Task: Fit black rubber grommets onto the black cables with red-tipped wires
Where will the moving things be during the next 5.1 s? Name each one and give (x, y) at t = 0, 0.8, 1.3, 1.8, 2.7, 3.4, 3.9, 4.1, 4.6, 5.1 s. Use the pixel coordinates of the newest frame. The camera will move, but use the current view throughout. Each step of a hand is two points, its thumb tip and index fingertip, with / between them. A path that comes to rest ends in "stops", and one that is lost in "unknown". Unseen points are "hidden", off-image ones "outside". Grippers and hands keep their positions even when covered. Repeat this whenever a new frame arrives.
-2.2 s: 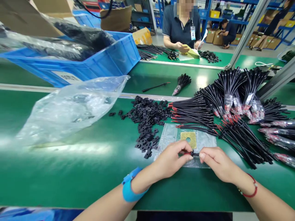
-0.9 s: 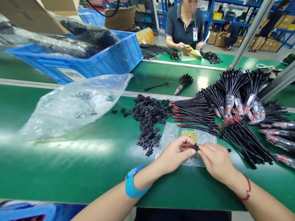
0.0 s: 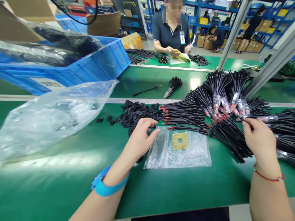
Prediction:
black cable with red-tipped wires: hidden hidden hidden (187, 138) (189, 145) (188, 148) (188, 153) (187, 154) (185, 157) (187, 151)
black rubber grommet: hidden hidden hidden (168, 136) (175, 139) (181, 147) (184, 153) (184, 155) (184, 152) (184, 149)
left hand: (158, 129)/(159, 125) (138, 130)/(142, 129) (147, 136)/(146, 136) (167, 140)/(171, 135) (175, 144)/(177, 138) (182, 151)/(179, 147) (182, 156)/(184, 157) (182, 157)/(184, 158) (183, 159)/(187, 161) (181, 153)/(183, 150)
right hand: (244, 123)/(243, 120) (182, 123)/(181, 120) (183, 117)/(182, 117) (197, 143)/(186, 138) (194, 148)/(187, 146) (191, 150)/(189, 152) (190, 152)/(194, 163) (189, 153)/(193, 163) (187, 155)/(189, 166) (189, 153)/(189, 156)

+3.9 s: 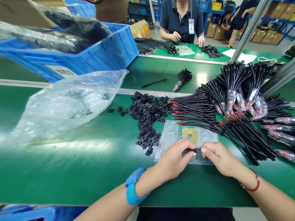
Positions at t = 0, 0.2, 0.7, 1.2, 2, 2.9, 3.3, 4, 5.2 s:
black rubber grommet: hidden hidden hidden hidden hidden hidden (151, 118) (175, 127) (185, 134)
left hand: (193, 153)/(195, 154) (193, 154)/(196, 155) (194, 155)/(198, 158) (193, 149)/(195, 146) (166, 121)/(163, 113) (148, 130)/(149, 128) (152, 121)/(154, 118) (178, 130)/(180, 127) (185, 138)/(189, 133)
right hand: (201, 150)/(204, 160) (200, 150)/(204, 161) (198, 152)/(200, 163) (201, 150)/(199, 153) (263, 120)/(260, 119) (230, 120)/(227, 117) (194, 116)/(193, 115) (207, 141)/(198, 137) (200, 145)/(195, 141)

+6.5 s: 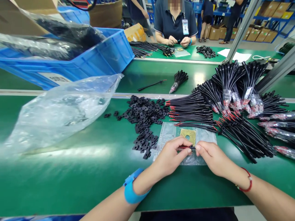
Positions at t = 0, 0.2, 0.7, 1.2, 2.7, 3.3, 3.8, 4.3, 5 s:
black cable with red-tipped wires: (195, 148) (191, 148) (196, 148) (208, 138) hidden hidden hidden hidden hidden
black rubber grommet: (192, 148) (193, 149) (192, 147) (205, 137) hidden hidden hidden hidden hidden
black cable with red-tipped wires: hidden hidden hidden hidden hidden (198, 133) (196, 136) (198, 143) (198, 144)
black rubber grommet: hidden hidden hidden hidden hidden (172, 134) (173, 138) (184, 140) (189, 141)
left hand: (190, 150)/(193, 151) (192, 151)/(196, 152) (190, 150)/(193, 149) (182, 141)/(185, 131) (149, 136)/(156, 135) (165, 136)/(171, 137) (170, 139)/(173, 140) (186, 141)/(183, 141) (191, 144)/(187, 142)
right hand: (196, 146)/(198, 157) (195, 146)/(196, 158) (197, 149)/(197, 154) (211, 140)/(212, 142) (189, 125)/(189, 126) (205, 138)/(194, 132) (201, 139)/(195, 136) (204, 147)/(194, 143) (201, 148)/(194, 144)

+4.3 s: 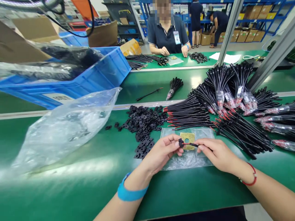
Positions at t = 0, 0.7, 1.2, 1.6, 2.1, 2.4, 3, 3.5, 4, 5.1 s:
black cable with red-tipped wires: (195, 145) (196, 146) (194, 150) (192, 154) (195, 152) (200, 149) hidden hidden hidden hidden
black rubber grommet: (181, 143) (187, 144) (190, 151) (193, 155) (192, 151) (197, 148) hidden hidden hidden hidden
black cable with red-tipped wires: hidden hidden hidden hidden hidden hidden hidden (182, 128) (191, 135) (194, 142)
black rubber grommet: hidden hidden hidden hidden hidden hidden hidden hidden (166, 128) (181, 140)
left hand: (183, 144)/(181, 145) (189, 146)/(186, 145) (190, 154)/(192, 152) (190, 155)/(196, 157) (190, 155)/(192, 153) (185, 153)/(189, 146) (151, 145)/(151, 147) (168, 134)/(168, 128) (169, 129)/(170, 127) (183, 144)/(183, 140)
right hand: (201, 148)/(192, 145) (199, 149)/(193, 146) (198, 151)/(197, 157) (194, 152)/(193, 163) (196, 153)/(197, 160) (201, 150)/(205, 155) (226, 133)/(228, 132) (186, 128)/(187, 130) (198, 136)/(189, 134) (199, 145)/(193, 144)

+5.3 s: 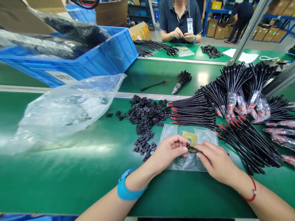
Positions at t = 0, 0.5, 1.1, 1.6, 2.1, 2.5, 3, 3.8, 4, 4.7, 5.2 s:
black cable with red-tipped wires: (196, 150) (197, 157) (194, 163) (197, 154) (197, 160) (230, 135) hidden hidden hidden hidden hidden
black rubber grommet: (188, 146) (193, 157) (194, 163) (192, 152) (195, 158) (226, 133) hidden hidden hidden hidden hidden
black cable with red-tipped wires: hidden hidden hidden hidden hidden hidden hidden (189, 123) (195, 119) (200, 140) (201, 143)
black rubber grommet: hidden hidden hidden hidden hidden hidden hidden (155, 123) (159, 124) (180, 137) (185, 141)
left hand: (190, 150)/(188, 146) (193, 160)/(191, 159) (192, 165)/(194, 167) (191, 156)/(191, 153) (193, 162)/(195, 155) (181, 143)/(183, 137) (149, 136)/(152, 135) (158, 128)/(161, 125) (161, 128)/(162, 124) (181, 139)/(182, 133) (186, 142)/(186, 137)
right hand: (200, 154)/(193, 151) (200, 158)/(202, 169) (196, 163)/(198, 175) (199, 158)/(196, 158) (194, 162)/(198, 169) (227, 141)/(226, 143) (238, 136)/(244, 133) (191, 123)/(189, 123) (197, 124)/(191, 120) (206, 143)/(199, 142) (207, 148)/(199, 144)

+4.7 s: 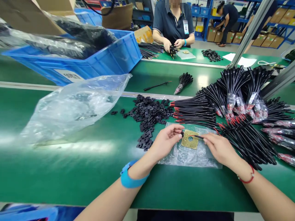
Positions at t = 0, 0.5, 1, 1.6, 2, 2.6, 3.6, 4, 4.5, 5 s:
black cable with red-tipped wires: (201, 138) (202, 140) (201, 142) (198, 145) (199, 148) (197, 155) (200, 149) (201, 150) (200, 154) (198, 158)
black rubber grommet: (183, 133) (187, 136) (187, 139) (190, 142) (193, 145) (193, 154) (195, 146) (195, 149) (197, 154) (200, 157)
left hand: (183, 135)/(184, 130) (188, 137)/(187, 134) (188, 140)/(188, 136) (193, 144)/(190, 139) (193, 148)/(193, 147) (191, 153)/(196, 156) (196, 148)/(193, 148) (194, 149)/(191, 150) (197, 158)/(198, 156) (199, 159)/(202, 162)
right hand: (206, 140)/(200, 139) (207, 144)/(200, 140) (207, 147)/(199, 142) (204, 148)/(197, 145) (202, 150)/(202, 155) (199, 153)/(203, 166) (203, 152)/(199, 151) (203, 153)/(198, 159) (203, 157)/(205, 166) (202, 156)/(206, 168)

